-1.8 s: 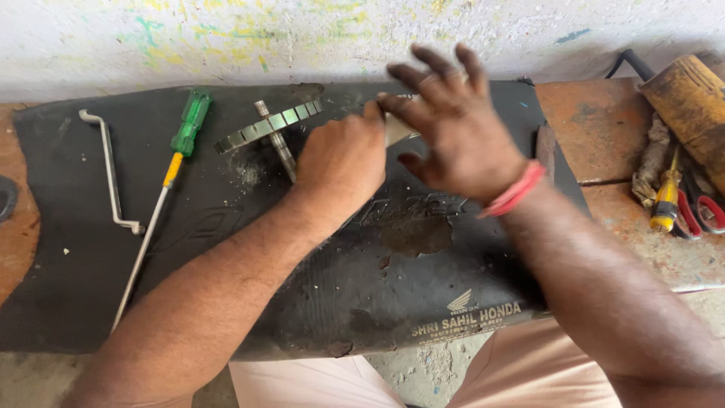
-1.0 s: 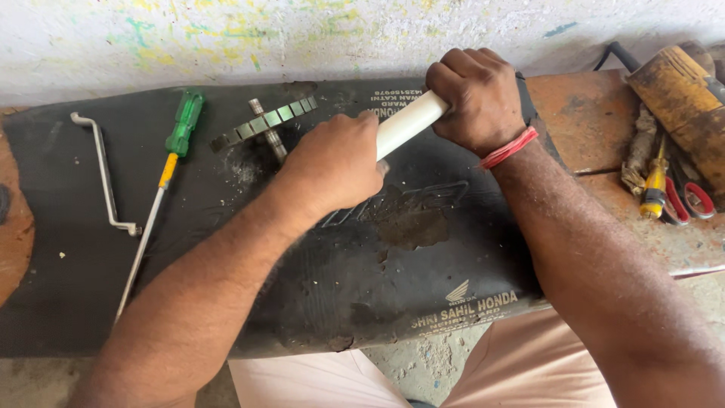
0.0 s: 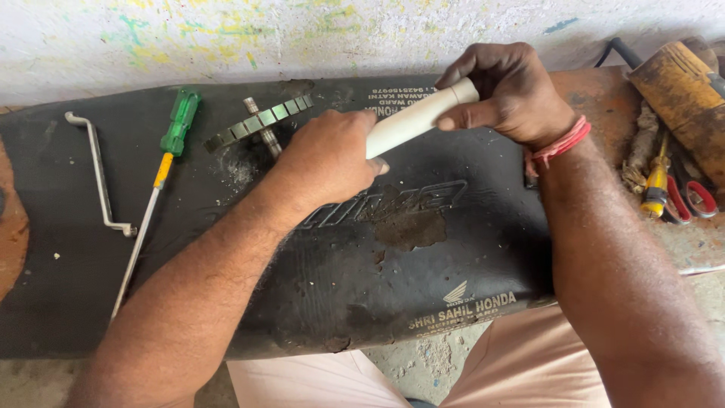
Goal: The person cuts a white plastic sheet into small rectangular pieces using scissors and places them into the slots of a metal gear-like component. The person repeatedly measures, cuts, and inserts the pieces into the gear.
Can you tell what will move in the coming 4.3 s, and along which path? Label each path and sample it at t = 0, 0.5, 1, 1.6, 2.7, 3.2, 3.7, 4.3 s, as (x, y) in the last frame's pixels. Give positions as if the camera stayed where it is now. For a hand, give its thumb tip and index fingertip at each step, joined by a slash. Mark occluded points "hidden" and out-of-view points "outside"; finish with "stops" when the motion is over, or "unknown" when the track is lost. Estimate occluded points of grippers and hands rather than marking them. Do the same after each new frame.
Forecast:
large curled white plastic sheet: (399, 128) (399, 127) (398, 125) (403, 122) (419, 149) (387, 118) (396, 102) (410, 98)
smaller white plastic sheet: hidden hidden hidden hidden hidden hidden (393, 172) (393, 196)
left hand: (384, 170)/(370, 139) (376, 161)/(369, 132) (392, 158)/(381, 118) (400, 158)/(393, 89) (430, 179)/(415, 149) (407, 142)/(388, 121) (391, 103)/(401, 96) (407, 130)/(363, 58)
right hand: (446, 121)/(445, 88) (451, 121)/(448, 83) (439, 124)/(435, 91) (449, 97)/(445, 80) (491, 25)/(461, 73) (578, 99)/(605, 94) (519, 99)/(552, 34) (434, 106)/(456, 50)

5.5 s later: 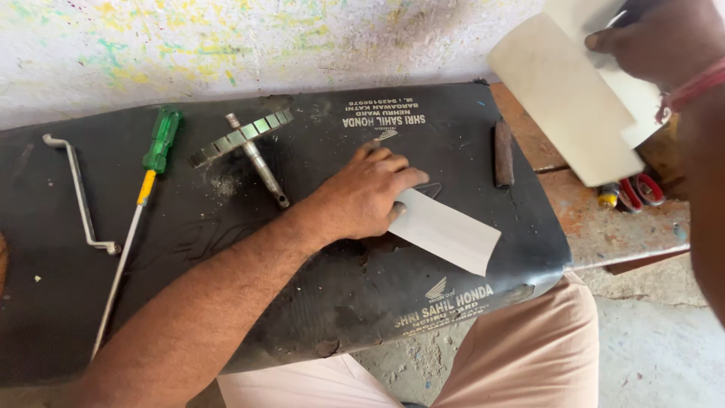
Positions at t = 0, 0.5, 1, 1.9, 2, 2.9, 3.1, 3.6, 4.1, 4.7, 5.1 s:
large curled white plastic sheet: (578, 96) (472, 124) stops
smaller white plastic sheet: (436, 229) (445, 143) (423, 120) (424, 119) (419, 109) (385, 124) (405, 132) (355, 91) (370, 36) (359, 26) (328, 15)
scissors with red and black handles: (633, 181) (633, 181) (652, 173) outside outside (452, 187) (452, 191) (426, 213) (418, 234) (440, 191) (417, 172)
left hand: (397, 213)/(421, 179) (397, 148)/(391, 139) (365, 127)/(383, 110) (401, 138)/(402, 126) (398, 134)/(397, 121) (378, 125)/(364, 87) (406, 159)/(381, 91) (357, 100)/(350, 84) (370, 59)/(366, 22) (365, 61)/(358, 24) (317, 19)/outside
right hand: (595, 42)/(607, 39) (678, 83)/(689, 75) (646, 188)/(656, 173) (647, 217)/(656, 188) (636, 213)/(642, 182) (465, 214)/(481, 213) (468, 223)/(484, 200) (438, 255)/(440, 221) (438, 262)/(437, 238) (463, 240)/(454, 199) (441, 226)/(413, 175)

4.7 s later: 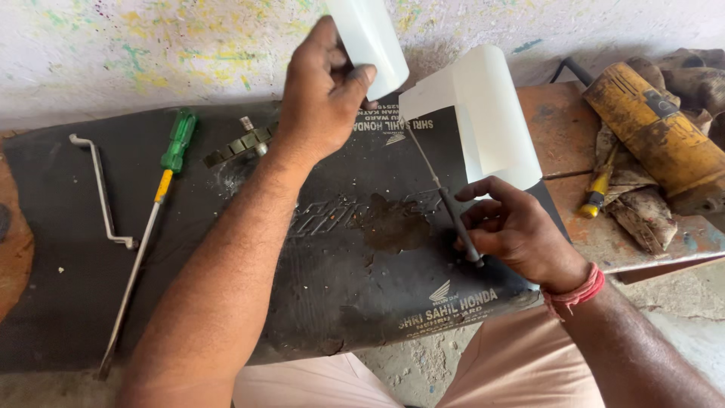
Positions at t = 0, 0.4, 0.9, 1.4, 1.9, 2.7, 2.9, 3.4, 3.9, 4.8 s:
smaller white plastic sheet: (368, 34) (339, 23) (350, 33) (361, 34) (358, 37) (356, 37) (356, 37) (357, 38) (368, 44) (357, 53)
scissors with red and black handles: (442, 190) (423, 169) (383, 123) (386, 124) (385, 124) (385, 121) (386, 124) (387, 123) (392, 120) (387, 129)
left hand: (372, 66)/(367, 31) (329, 26)/outside (335, 47)/(328, 7) (336, 49)/outside (339, 53)/outside (336, 51)/outside (338, 53)/outside (338, 51)/outside (354, 70)/(337, 2) (338, 50)/(320, 3)
right hand: (463, 239)/(455, 201) (443, 223)/(416, 176) (384, 187)/(373, 133) (384, 188)/(380, 141) (380, 189)/(380, 141) (384, 189)/(378, 140) (382, 191)/(379, 140) (383, 192)/(381, 145) (382, 184)/(382, 140) (377, 195)/(385, 147)

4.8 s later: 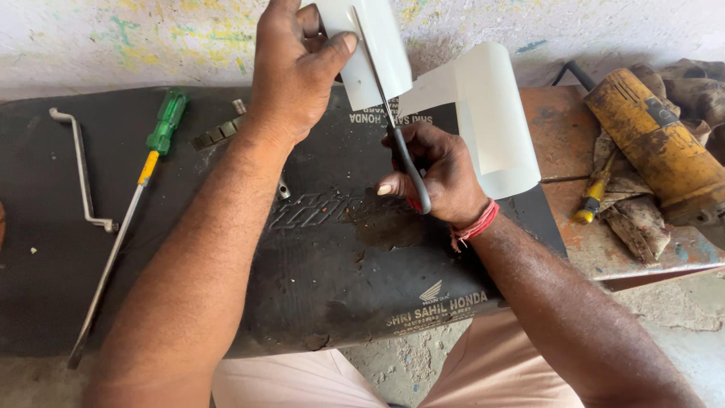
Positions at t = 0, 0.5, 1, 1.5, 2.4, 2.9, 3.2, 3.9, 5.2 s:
smaller white plastic sheet: (368, 43) (384, 48) (377, 57) (377, 56) (386, 60) (353, 64) (383, 76) (392, 71) (414, 77)
scissors with red and black handles: (393, 125) (399, 118) (395, 122) (398, 120) (407, 117) (388, 126) (400, 121) (401, 121) (402, 116)
left hand: (349, 39)/outside (366, 50)/outside (353, 34)/(346, 2) (356, 33)/(349, 5) (378, 53)/(366, 1) (328, 6)/(332, 11) (368, 34)/(364, 47) (369, 53)/(375, 42) (385, 71)/(388, 64)
right hand: (379, 191)/(390, 143) (383, 185)/(408, 99) (391, 191)/(396, 102) (389, 189)/(399, 103) (390, 181)/(406, 98) (403, 194)/(394, 109) (406, 179)/(403, 100) (395, 186)/(399, 103) (396, 180)/(405, 100)

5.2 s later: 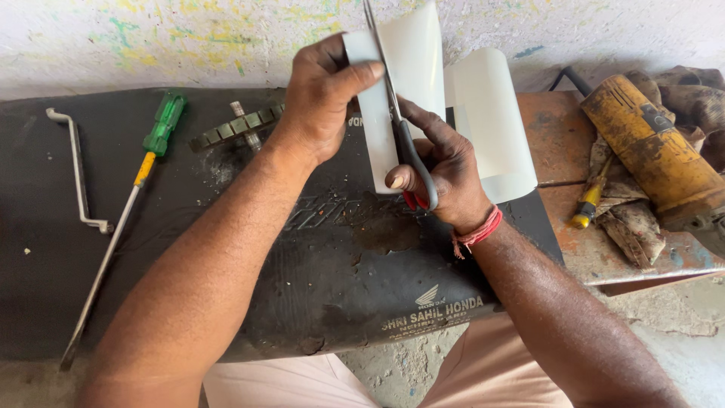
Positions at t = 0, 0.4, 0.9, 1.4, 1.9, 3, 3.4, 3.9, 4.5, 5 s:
smaller white plastic sheet: (408, 79) (419, 79) (375, 160) stops
scissors with red and black handles: (398, 118) (404, 114) (421, 104) (591, 108) (437, 150) stops
narrow white plastic strip: hidden hidden (376, 130) (356, 168) (369, 63) (473, 77) (479, 72) (478, 78) stops
left hand: (381, 73)/(383, 66) (388, 88)/(390, 80) (401, 102)/(397, 97) (403, 135)/(384, 132) (362, 45)/outside (422, 91)/(418, 96) (424, 90)/(416, 101) (420, 93)/(417, 102) stops
right hand: (391, 182)/(400, 102) (391, 179)/(405, 98) (419, 154)/(414, 97) (535, 162)/(572, 102) (437, 215)/(430, 137) (424, 204)/(418, 154) (422, 203)/(416, 154) (421, 204)/(417, 155) (422, 206)/(418, 157) (417, 212)/(417, 165)

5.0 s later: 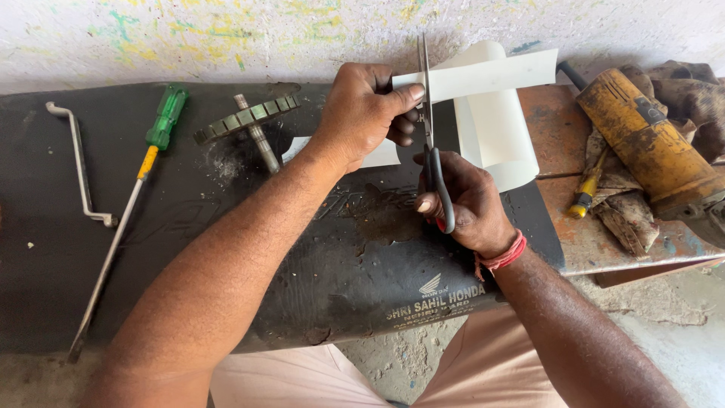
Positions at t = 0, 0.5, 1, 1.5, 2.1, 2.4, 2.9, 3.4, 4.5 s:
scissors with red and black handles: (431, 143) (430, 145) (427, 153) (461, 136) (420, 158) (425, 149) (430, 145) (430, 147) (427, 151)
narrow white plastic strip: (477, 76) (472, 79) (441, 124) (406, 98) (394, 21) (443, 52) (458, 82) stops
small white plastic rectangle: hidden hidden (405, 91) (378, 122) (375, 151) (375, 151) hidden hidden hidden
left hand: (417, 89)/(417, 100) (419, 93)/(415, 105) (422, 98)/(417, 93) (365, 101)/(384, 90) (355, 25)/(351, 13) (398, 66)/(398, 57) (415, 90)/(410, 79) (414, 91)/(411, 80) (408, 97)/(407, 95)
right hand: (417, 205)/(416, 159) (412, 208)/(415, 167) (410, 217)/(413, 172) (432, 190)/(440, 153) (426, 220)/(409, 177) (423, 208)/(412, 170) (421, 201)/(415, 164) (423, 201)/(414, 166) (415, 213)/(415, 172)

